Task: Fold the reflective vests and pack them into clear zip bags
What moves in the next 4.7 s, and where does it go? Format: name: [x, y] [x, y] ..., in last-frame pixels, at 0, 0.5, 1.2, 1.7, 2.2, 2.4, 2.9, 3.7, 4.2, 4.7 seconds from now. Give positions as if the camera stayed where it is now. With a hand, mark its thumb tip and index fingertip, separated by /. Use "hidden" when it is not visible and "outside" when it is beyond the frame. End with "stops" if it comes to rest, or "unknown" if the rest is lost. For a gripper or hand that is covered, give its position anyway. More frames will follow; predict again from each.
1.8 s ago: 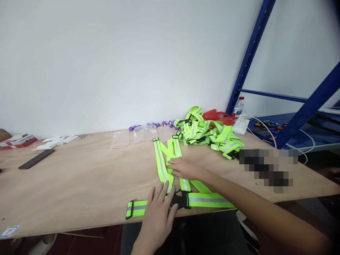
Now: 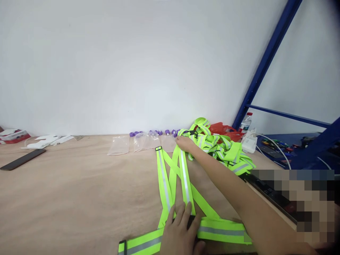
left hand: [207, 245]/[202, 211] [192, 250]/[195, 220] outside/[123, 228] outside/[121, 233] [124, 254]/[122, 227] outside/[124, 236] [123, 239]/[121, 219] [143, 247]/[135, 211] outside/[130, 218] outside/[138, 222]
right hand: [176, 148]/[176, 142] [176, 150]/[174, 144] [252, 242]/[239, 216] [247, 239]/[242, 217] [254, 252]/[248, 228] outside/[256, 231] outside/[241, 235] [227, 252]/[233, 219] [231, 253]/[234, 221] [231, 243]/[232, 218]

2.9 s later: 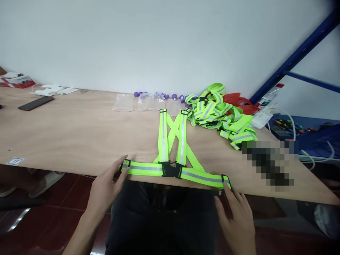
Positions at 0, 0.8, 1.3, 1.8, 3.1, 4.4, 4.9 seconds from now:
left hand: [128, 168]/[126, 157] [142, 176]/[137, 153] [139, 179]/[133, 156] [138, 179]/[139, 160] [146, 182]/[145, 161] [139, 160]/[137, 149] [171, 166]/[171, 146]
right hand: [217, 199]/[222, 181] [207, 189]/[219, 172] [210, 190]/[219, 173] [212, 185]/[218, 171] [215, 179]/[216, 166] [214, 178]/[222, 166] [208, 176]/[217, 162]

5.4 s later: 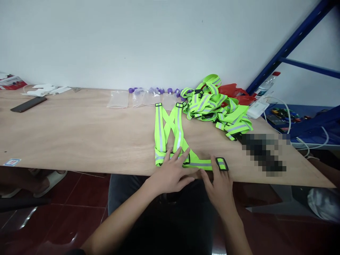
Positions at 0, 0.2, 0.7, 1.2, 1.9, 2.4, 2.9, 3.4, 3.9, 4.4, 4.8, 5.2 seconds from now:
left hand: [194, 180]/[200, 167] [192, 175]/[195, 154] [187, 176]/[190, 161] [184, 179]/[187, 161] [183, 180]/[184, 165] [161, 166]/[160, 161] [163, 164]/[166, 153] [159, 162]/[163, 154] [158, 163]/[159, 162] [163, 161]/[160, 163] [167, 159]/[166, 149] [171, 160]/[167, 152]
right hand: [203, 169]/[212, 155] [202, 169]/[212, 155] [203, 170]/[211, 156] [207, 168]/[211, 154] [175, 159]/[168, 149] [168, 162]/[166, 164] [165, 165]/[163, 155] [172, 164]/[168, 157] [178, 167]/[171, 163] [180, 166]/[174, 162] [177, 165]/[178, 163] [174, 161]/[179, 159]

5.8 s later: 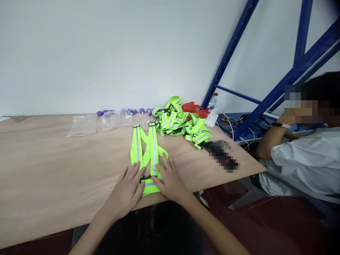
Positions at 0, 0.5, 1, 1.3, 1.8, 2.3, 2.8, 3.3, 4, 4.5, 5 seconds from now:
neon green reflective strap vest: [147, 161] [151, 164] [154, 166] [155, 165] [154, 165] [153, 169] [151, 166] [151, 167] [151, 167] [151, 171] [150, 177]
left hand: [145, 182]/[147, 167] [148, 186]/[152, 168] [152, 187]/[156, 169] [152, 186]/[155, 169] [151, 185]/[156, 178] [147, 205]/[152, 194] [148, 183]/[147, 185] [146, 170]/[147, 172] [146, 169]/[146, 173] [146, 180]/[146, 183] [151, 203]/[148, 189]
right hand: [153, 177]/[155, 167] [179, 156]/[184, 144] [179, 144]/[182, 136] [177, 161]/[176, 148] [168, 199]/[161, 185] [167, 199]/[162, 191] [165, 183]/[163, 185] [161, 173]/[163, 178] [161, 179]/[154, 174] [156, 209]/[153, 180] [162, 200]/[155, 189]

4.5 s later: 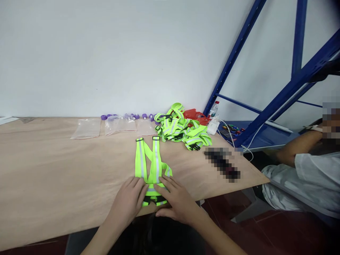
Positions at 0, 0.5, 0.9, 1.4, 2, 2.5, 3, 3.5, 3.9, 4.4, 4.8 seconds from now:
neon green reflective strap vest: [151, 177] [150, 183] [151, 183] [149, 177] [149, 174] [150, 174] [149, 174] [147, 171] [146, 171] stops
left hand: [146, 186]/[146, 190] [151, 211]/[148, 196] [150, 206]/[147, 193] [151, 192]/[143, 193] [146, 168]/[145, 175] [144, 168]/[142, 172] [143, 170]/[144, 169] [143, 172]/[146, 162] [138, 169]/[140, 157] [147, 156]/[150, 152] [152, 153]/[154, 148]
right hand: [155, 217]/[153, 187] [162, 208]/[155, 196] [163, 205]/[161, 176] [158, 191]/[155, 170] [157, 177]/[157, 169] [160, 183]/[165, 174] [164, 186]/[158, 174] [147, 199]/[145, 171] [143, 193]/[139, 172] [140, 192]/[142, 177] [140, 191]/[138, 174]

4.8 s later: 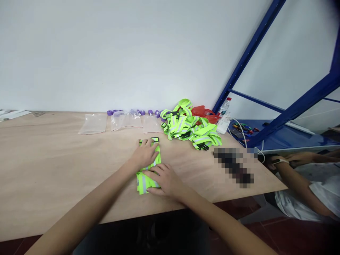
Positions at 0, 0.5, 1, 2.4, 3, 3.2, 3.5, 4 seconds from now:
neon green reflective strap vest: [150, 167] [149, 167] [152, 166] [155, 170] [153, 169] [153, 171] [156, 176] [161, 187]
left hand: [158, 151]/[160, 146] [160, 152]/[161, 144] [160, 150]/[161, 143] [162, 152]/[163, 143] [154, 191]/[158, 170] [149, 197]/[156, 179] [153, 198]/[157, 179] [155, 213]/[159, 187]
right hand: [146, 191]/[143, 173] [142, 195]/[137, 179] [140, 196]/[141, 176] [146, 196]/[141, 182] [154, 193]/[146, 177] [156, 189]/[150, 180] [166, 190]/[164, 178] [177, 211]/[169, 194]

